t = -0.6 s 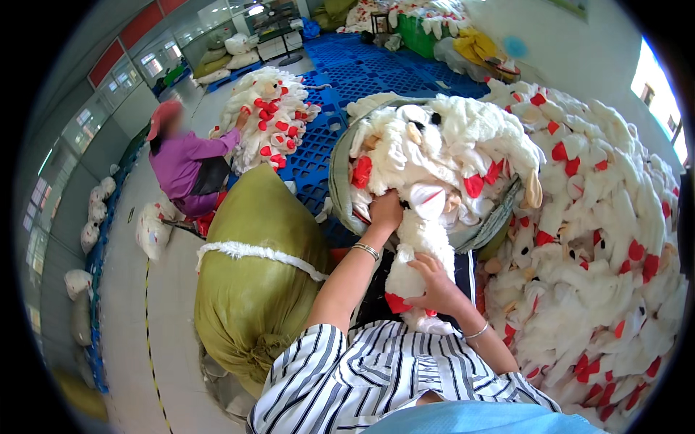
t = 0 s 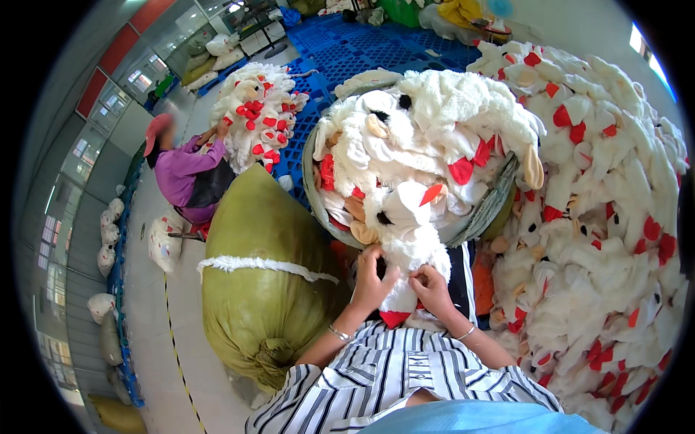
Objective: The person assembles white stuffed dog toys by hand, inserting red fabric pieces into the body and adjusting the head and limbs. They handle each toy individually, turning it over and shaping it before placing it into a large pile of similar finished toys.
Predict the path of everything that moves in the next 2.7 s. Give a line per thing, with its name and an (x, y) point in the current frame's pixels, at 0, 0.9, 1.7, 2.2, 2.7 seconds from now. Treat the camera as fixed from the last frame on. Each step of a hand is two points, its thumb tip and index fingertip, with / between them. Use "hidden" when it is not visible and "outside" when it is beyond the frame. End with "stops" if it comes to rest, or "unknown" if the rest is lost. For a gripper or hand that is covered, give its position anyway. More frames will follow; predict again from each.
white plush dog skin with red parts: (410, 247) (406, 258) (409, 264) stops
left hand: (396, 270)/(384, 251) (405, 289)/(404, 306) (397, 287)/(401, 293) (421, 299)/(418, 294) (413, 293)/(411, 288)
right hand: (412, 281)/(414, 279) (426, 307)/(428, 298) (426, 299)/(430, 297) (428, 294)/(431, 287) (436, 295)/(437, 290)

